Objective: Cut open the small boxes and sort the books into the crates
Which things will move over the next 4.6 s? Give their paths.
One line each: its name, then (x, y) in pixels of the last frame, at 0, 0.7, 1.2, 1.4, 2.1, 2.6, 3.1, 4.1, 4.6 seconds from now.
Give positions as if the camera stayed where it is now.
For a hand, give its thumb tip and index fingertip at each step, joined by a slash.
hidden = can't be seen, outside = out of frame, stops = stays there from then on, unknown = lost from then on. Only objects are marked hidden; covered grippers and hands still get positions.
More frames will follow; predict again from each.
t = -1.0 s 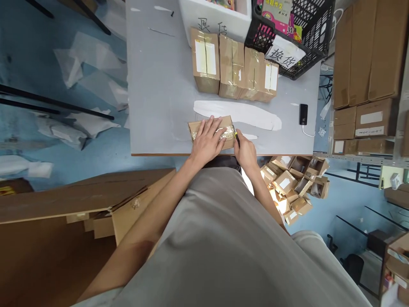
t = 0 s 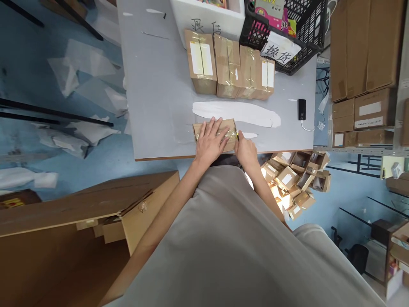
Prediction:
small taped cardboard box: (216, 136) (219, 138) (219, 138) (218, 137) (219, 137) (219, 138) (215, 137) (230, 136) (229, 134)
yellow and black utility knife: (238, 136) (241, 145) (240, 149) (240, 148) (240, 145) (242, 151) (248, 151) (258, 133) (222, 136)
left hand: (230, 137)/(231, 129) (230, 140)/(232, 131) (229, 139)/(232, 129) (229, 139)/(232, 129) (229, 140)/(231, 129) (229, 140)/(231, 129) (224, 139)/(225, 126) (208, 138)/(207, 128) (211, 143)/(210, 129)
right hand: (241, 143)/(240, 134) (242, 151)/(243, 141) (242, 154)/(243, 144) (242, 154)/(243, 144) (242, 150)/(244, 137) (243, 154)/(245, 142) (245, 150)/(243, 148) (252, 133)/(254, 136) (221, 139)/(220, 135)

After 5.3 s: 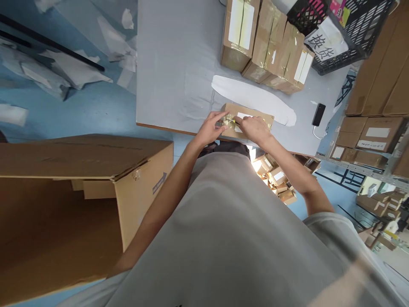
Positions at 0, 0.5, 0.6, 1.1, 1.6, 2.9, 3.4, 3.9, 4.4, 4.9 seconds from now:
small taped cardboard box: (247, 124) (248, 124) (248, 125) (227, 118) (236, 123) (238, 122) (239, 125) (240, 127) (240, 126) (237, 122)
yellow and black utility knife: (238, 123) (272, 132) (278, 133) (270, 133) (267, 123) hidden (224, 144) (230, 151) (269, 133) (264, 134)
left hand: (229, 126)/(229, 112) (228, 125)/(228, 111) (228, 125)/(228, 111) (197, 115)/(195, 107) (216, 125)/(212, 114) (220, 115)/(218, 109) (222, 119)/(218, 114) (224, 121)/(219, 116) (226, 112)/(222, 108) (256, 130)/(258, 128)

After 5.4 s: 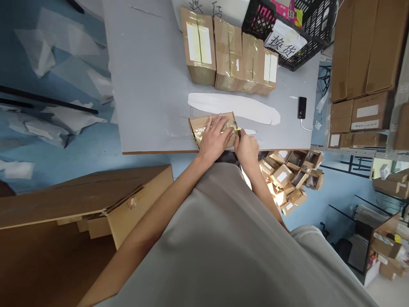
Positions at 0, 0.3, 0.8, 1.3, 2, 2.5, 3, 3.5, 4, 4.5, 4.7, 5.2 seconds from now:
small taped cardboard box: (213, 130) (216, 134) (215, 133) (216, 134) (216, 133) (218, 133) (218, 133) (227, 127) (210, 130) stops
yellow and black utility knife: (239, 133) (242, 144) (243, 138) (243, 141) (241, 122) (258, 125) (255, 130) stops
left hand: (232, 133)/(235, 130) (231, 136)/(235, 134) (231, 135)/(234, 133) (231, 136)/(234, 133) (232, 136)/(235, 134) (227, 132)/(232, 130) (183, 129)/(184, 134) (200, 125)/(201, 128) (182, 128)/(179, 121) (189, 126)/(184, 119) (195, 142)/(183, 124) (196, 151)/(197, 139)
right hand: (240, 138)/(241, 135) (243, 150)/(244, 149) (243, 141)/(241, 136) (242, 145)/(242, 139) (242, 127)/(241, 127) (254, 124)/(253, 127) (235, 128)/(246, 117) (248, 125)/(249, 120) (234, 130)/(233, 131) (229, 126)/(233, 114) (224, 117)/(233, 99) (229, 128)/(225, 115)

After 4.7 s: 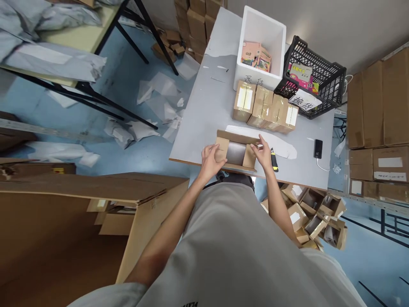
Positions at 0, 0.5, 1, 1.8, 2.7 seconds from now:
small taped cardboard box: (236, 153) (237, 154) (234, 156) (233, 154) (237, 162)
white foam wrapping sleeve: (236, 153) (236, 153) (236, 153) (231, 156) (254, 144)
left hand: (224, 161)/(220, 146) (223, 168)/(226, 159) (218, 163)/(217, 152) (222, 155)/(229, 138) (228, 143)/(223, 132)
right hand: (251, 145)/(260, 133) (252, 155)/(251, 144) (259, 163)/(254, 161) (240, 153)/(237, 149) (262, 149)/(267, 150)

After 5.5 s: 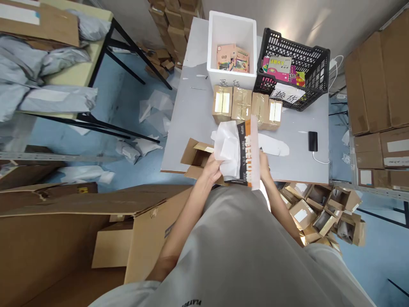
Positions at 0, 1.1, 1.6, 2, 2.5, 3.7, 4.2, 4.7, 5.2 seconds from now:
black and orange book: (243, 153) (231, 147) (255, 147) (242, 145) (221, 155) (231, 134) (234, 144) (229, 139) (239, 137)
white foam wrapping sleeve: (227, 149) (194, 137) (199, 150) (167, 138) stops
left hand: (233, 157)/(228, 146) (206, 142)/(204, 137) (201, 144)/(202, 129) (219, 149)/(225, 143) (210, 148)/(218, 139) (228, 155)/(231, 147) (212, 147)/(220, 146) (208, 146)/(215, 144) (228, 157)/(232, 154)
right hand: (249, 149)/(246, 156) (235, 150)/(240, 152) (261, 151)/(264, 151) (247, 150)/(249, 149) (231, 156)/(228, 149) (217, 154)/(229, 138) (246, 147)/(245, 146) (246, 143)/(246, 137) (244, 143)/(244, 140)

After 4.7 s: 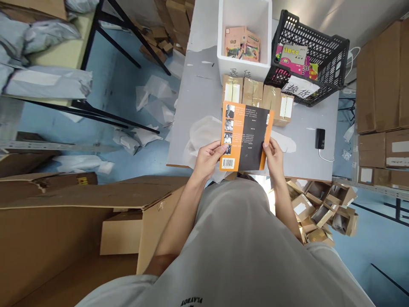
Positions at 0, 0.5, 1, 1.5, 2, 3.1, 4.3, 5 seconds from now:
black and orange book: (247, 137) (258, 135) (252, 144) (235, 136) (246, 140) (243, 159) (240, 147) (244, 146)
left hand: (229, 145)/(232, 141) (248, 156)/(251, 153) (235, 147)/(238, 148) (236, 146)/(234, 143) (230, 141)/(224, 128) (224, 154)/(218, 156) (204, 137)/(216, 139) (263, 163)/(273, 158)
right hand: (265, 142)/(262, 135) (264, 142)/(260, 138) (263, 144)/(258, 142) (258, 144)/(258, 133) (255, 144)/(253, 143) (260, 158)/(259, 153) (270, 146)/(259, 148) (250, 153)/(247, 145)

